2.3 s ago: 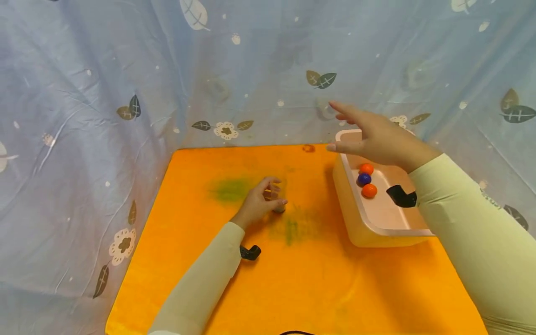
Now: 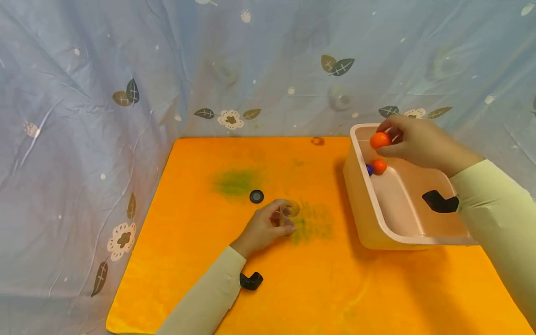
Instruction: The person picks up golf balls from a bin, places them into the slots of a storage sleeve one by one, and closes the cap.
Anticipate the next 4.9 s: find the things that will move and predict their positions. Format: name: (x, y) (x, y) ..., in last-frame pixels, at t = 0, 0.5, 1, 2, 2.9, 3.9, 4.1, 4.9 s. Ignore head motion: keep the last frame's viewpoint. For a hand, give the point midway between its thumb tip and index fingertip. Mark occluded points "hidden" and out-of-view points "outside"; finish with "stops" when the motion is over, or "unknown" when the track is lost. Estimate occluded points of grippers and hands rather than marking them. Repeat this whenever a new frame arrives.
orange golf ball: (380, 141) (325, 146) (292, 198) (284, 225) stops
orange golf ball: (379, 167) (379, 167) (379, 167) (379, 167) (379, 167) (379, 169) (379, 172) (387, 128)
right hand: (380, 144) (324, 149) (290, 200) (288, 207) (374, 119) (378, 170) (378, 175) (385, 129)

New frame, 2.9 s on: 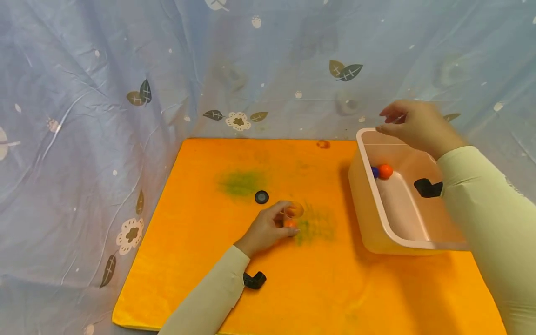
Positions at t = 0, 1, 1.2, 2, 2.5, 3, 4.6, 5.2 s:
orange golf ball: (384, 171) (382, 171) (382, 174) (392, 131) (347, 135) (304, 186) (292, 223) (292, 223)
right hand: (380, 122) (382, 173) (382, 178) (390, 132) (346, 137) (303, 190) (372, 136) (370, 175)

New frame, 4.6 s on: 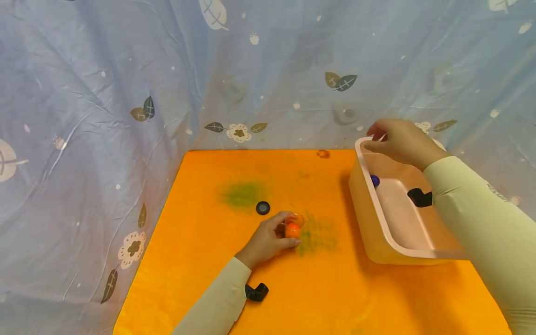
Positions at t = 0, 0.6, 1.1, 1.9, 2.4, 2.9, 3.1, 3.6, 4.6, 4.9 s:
blue golf ball: (374, 181) hidden hidden (373, 140) (315, 169) (292, 210) (295, 213) (294, 222) stops
left hand: (302, 230) (302, 230) (302, 231) (302, 231) (302, 231) (302, 231) (302, 234) (302, 232) (267, 210) (262, 204)
right hand: (368, 142) (369, 180) unknown

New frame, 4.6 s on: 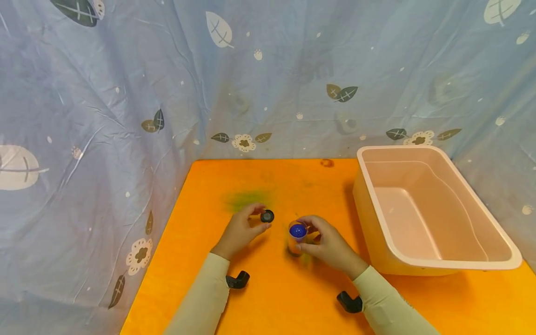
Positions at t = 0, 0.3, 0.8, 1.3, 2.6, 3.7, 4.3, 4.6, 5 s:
round black cap: (267, 216) (267, 216) (266, 216) (266, 217) (301, 224) (299, 228) stops
left hand: (270, 217) (266, 212) (270, 217) (271, 218) (304, 228) (304, 233) stops

